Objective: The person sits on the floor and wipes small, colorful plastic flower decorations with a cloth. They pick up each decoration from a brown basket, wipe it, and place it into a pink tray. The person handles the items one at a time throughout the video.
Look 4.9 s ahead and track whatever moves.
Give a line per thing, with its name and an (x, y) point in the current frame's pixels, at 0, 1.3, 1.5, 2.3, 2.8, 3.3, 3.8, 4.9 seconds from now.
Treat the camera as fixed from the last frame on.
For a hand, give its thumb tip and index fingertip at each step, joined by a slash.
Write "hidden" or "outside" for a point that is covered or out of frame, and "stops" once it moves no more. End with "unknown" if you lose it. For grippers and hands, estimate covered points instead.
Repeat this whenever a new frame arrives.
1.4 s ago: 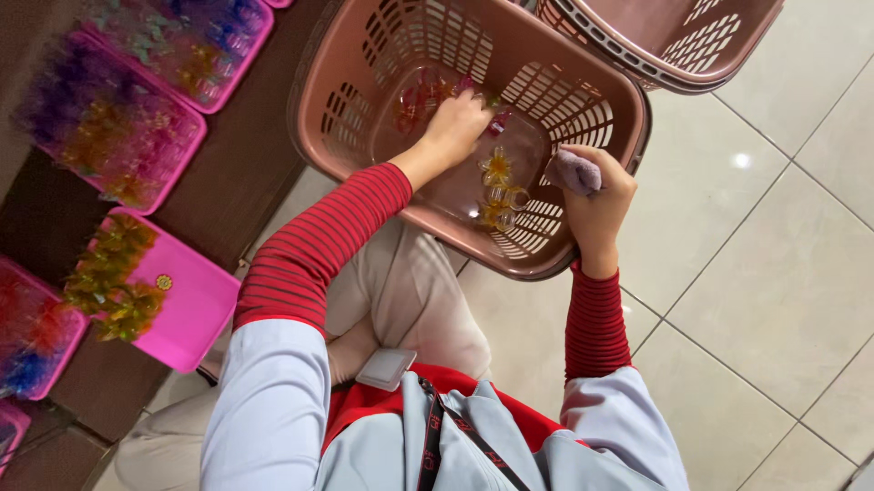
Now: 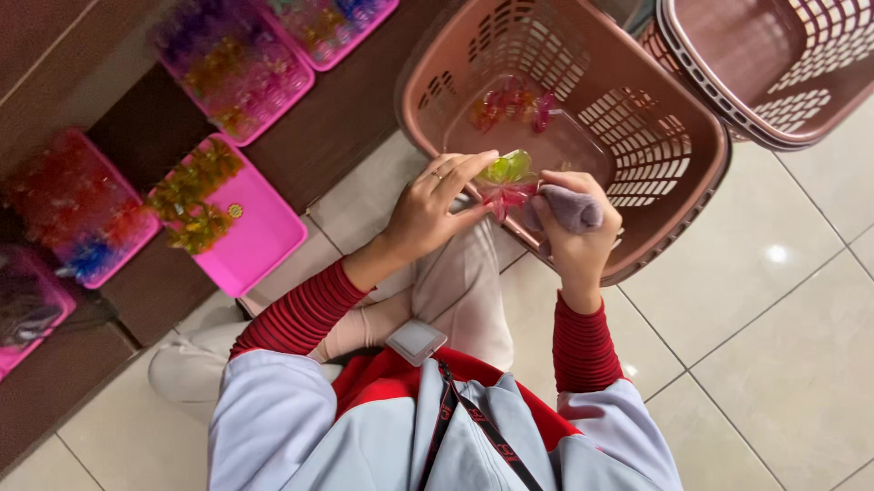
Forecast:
purple-grey cloth: (571, 209) (251, 381) (218, 380) (227, 362) (234, 360) (230, 370) (257, 325) (213, 370)
pink and green plastic flower: (505, 183) (238, 314) (226, 316) (211, 329) (215, 334) (206, 326) (228, 298) (224, 311)
left hand: (497, 200)/(498, 158) (244, 314)/(213, 310) (236, 314)/(205, 309) (220, 323)/(191, 322) (226, 325)/(195, 323) (218, 326)/(188, 320) (255, 310)/(200, 297) (275, 336)/(194, 303)
right hand: (529, 195)/(546, 175) (236, 388)/(234, 367) (200, 393)/(203, 353) (206, 361)/(206, 342) (220, 379)/(222, 340) (216, 400)/(216, 350) (233, 314)/(230, 310) (191, 367)/(192, 346)

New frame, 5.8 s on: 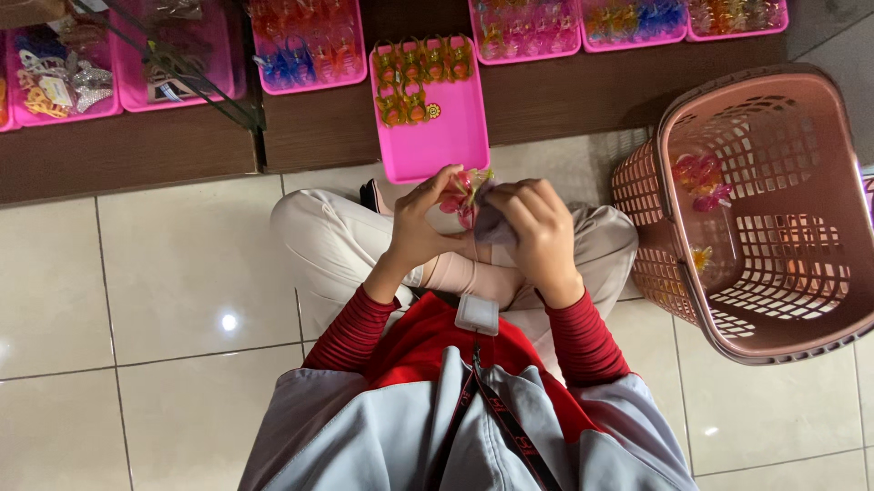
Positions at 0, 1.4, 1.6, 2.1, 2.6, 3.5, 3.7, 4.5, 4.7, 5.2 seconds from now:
purple-grey cloth: (494, 220) (484, 225) (473, 240) (515, 215) (513, 203) (479, 141) (471, 122) (516, 142) (602, 176) (826, 296)
pink and green plastic flower: (467, 192) (473, 182) (458, 172) (463, 197) (472, 190) (439, 111) (442, 102) stops
left hand: (476, 232)/(457, 168) (491, 222)/(465, 162) (475, 206)/(440, 147) (470, 238)/(454, 158) (470, 230)/(449, 156) (440, 121)/(442, 107) (440, 112)/(440, 101) (462, 109)/(463, 88) (540, 127)/(548, 107) (706, 202)/(732, 187)
right hand: (495, 205)/(489, 198) (480, 225)/(475, 204) (467, 241)/(461, 224) (487, 207)/(492, 205) (484, 189)/(488, 191) (459, 141)/(476, 139) (453, 126)/(469, 123) (499, 139)/(510, 144) (581, 160)/(595, 153) (806, 280)/(828, 275)

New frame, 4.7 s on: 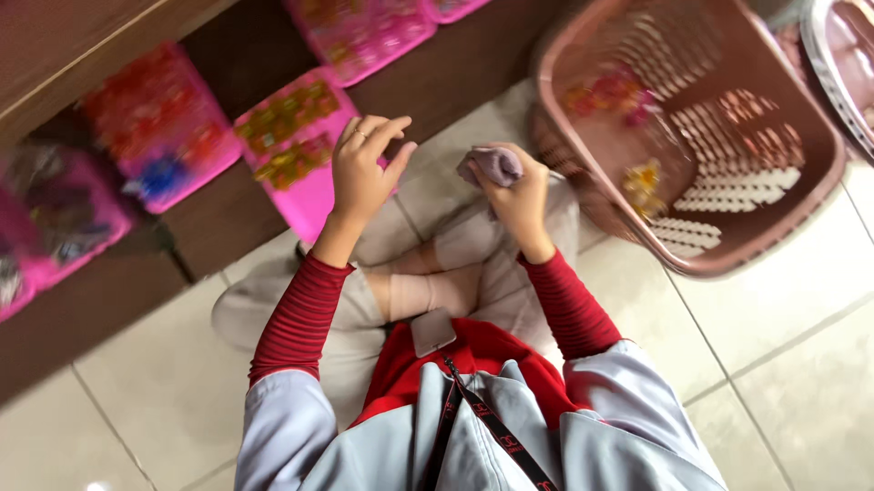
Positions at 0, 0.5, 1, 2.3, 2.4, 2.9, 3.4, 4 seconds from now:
purple-grey cloth: (493, 168) (768, 194) (766, 193) (535, 203) (482, 219) (394, 262) (408, 264) (400, 268)
pink and orange plastic flower: (634, 102) (634, 102) (618, 117) (466, 205) (440, 215) (378, 246) (343, 253) (347, 238)
left hand: (413, 144)/(409, 123) (629, 127)/(648, 103) (617, 106)/(627, 102) (466, 231)/(460, 187) (453, 235)/(448, 197) (400, 265)/(382, 229) (360, 271)/(336, 239) (362, 255)/(324, 232)
right hand: (466, 161)/(476, 149) (742, 184)/(762, 172) (754, 181)/(761, 173) (527, 197)/(518, 179) (468, 216)/(467, 196) (380, 260)/(373, 243) (386, 250)/(388, 243) (386, 251)/(382, 246)

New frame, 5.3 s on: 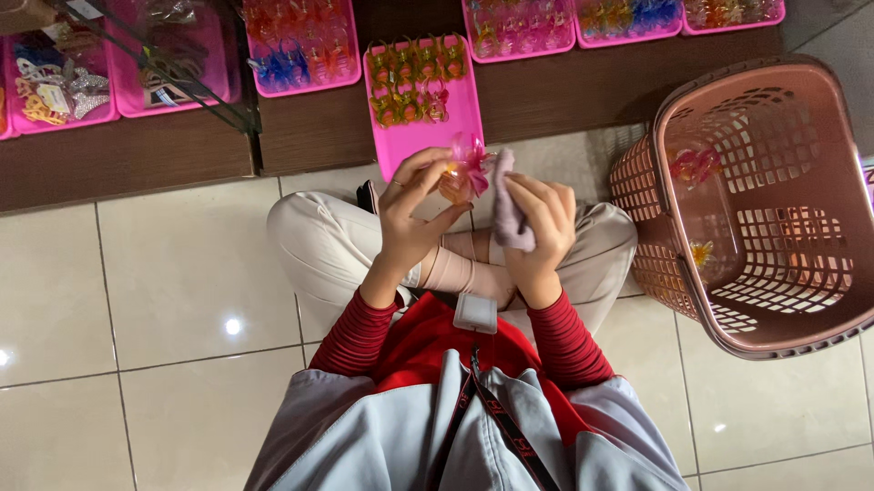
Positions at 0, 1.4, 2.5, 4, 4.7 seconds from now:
purple-grey cloth: (509, 207) (469, 207) (499, 168) (575, 139) (818, 294)
pink and orange plastic flower: (464, 169) (476, 169) (466, 150) hidden (467, 102)
left hand: (469, 200)/(450, 159) (466, 207)/(453, 169) (464, 159)/(466, 142) (525, 100)/(530, 88) (703, 150)/(708, 155)
right hand: (497, 210)/(507, 179) (454, 211)/(453, 191) (480, 164)/(488, 171) (559, 126)/(573, 138) (798, 267)/(808, 277)

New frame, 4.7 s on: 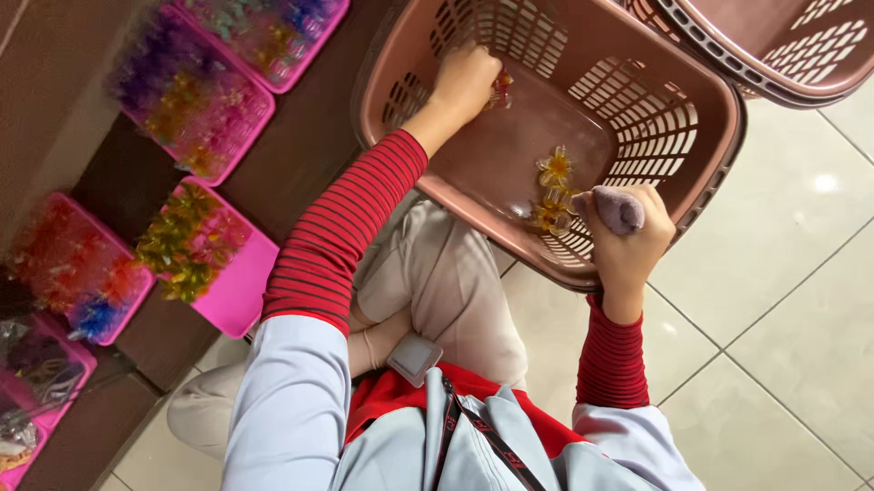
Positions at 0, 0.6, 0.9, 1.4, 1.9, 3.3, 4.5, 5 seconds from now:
purple-grey cloth: (615, 210) (628, 207) (641, 196) (325, 332) (230, 388) (198, 403) (262, 367) (247, 411)
pink and orange plastic flower: (497, 89) (510, 94) (527, 93) (337, 256) (263, 353) (255, 376) (252, 362) (246, 352)
left hand: (478, 78)/(486, 80) (494, 91)/(499, 90) (517, 106)/(529, 94) (340, 294)/(335, 275) (274, 361)/(252, 352) (260, 380)/(250, 371) (263, 361)/(232, 362) (262, 358)/(239, 360)
right hand: (580, 193)/(593, 199) (598, 182)/(608, 192) (631, 185)/(638, 178) (318, 366)/(317, 321) (230, 420)/(227, 363) (190, 427)/(193, 384) (244, 360)/(245, 346) (245, 437)/(241, 401)

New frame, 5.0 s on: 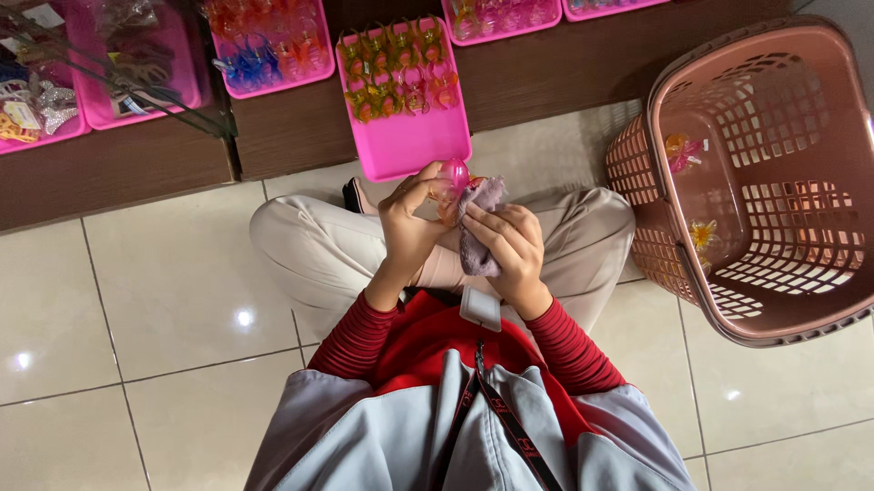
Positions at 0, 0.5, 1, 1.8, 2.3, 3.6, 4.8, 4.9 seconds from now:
purple-grey cloth: (478, 229) (470, 229) (469, 221) (486, 217) (478, 171) (484, 151) (851, 271) (850, 270)
pink and orange plastic flower: (455, 187) (459, 180) (453, 182) (440, 190) (449, 154) (449, 133) (604, 104) (604, 104)
left hand: (458, 202)/(449, 188) (459, 193)/(452, 182) (449, 197)/(450, 189) (457, 202)/(436, 182) (448, 172)/(443, 149) (451, 148)/(437, 127) (662, 151)/(679, 149) (668, 151)/(672, 149)
right hand: (470, 248)/(465, 219) (462, 234)/(453, 214) (471, 215)/(454, 202) (472, 205)/(473, 216) (457, 163)/(465, 173) (466, 144)/(478, 148) (858, 259)/(853, 252) (855, 258)/(852, 252)

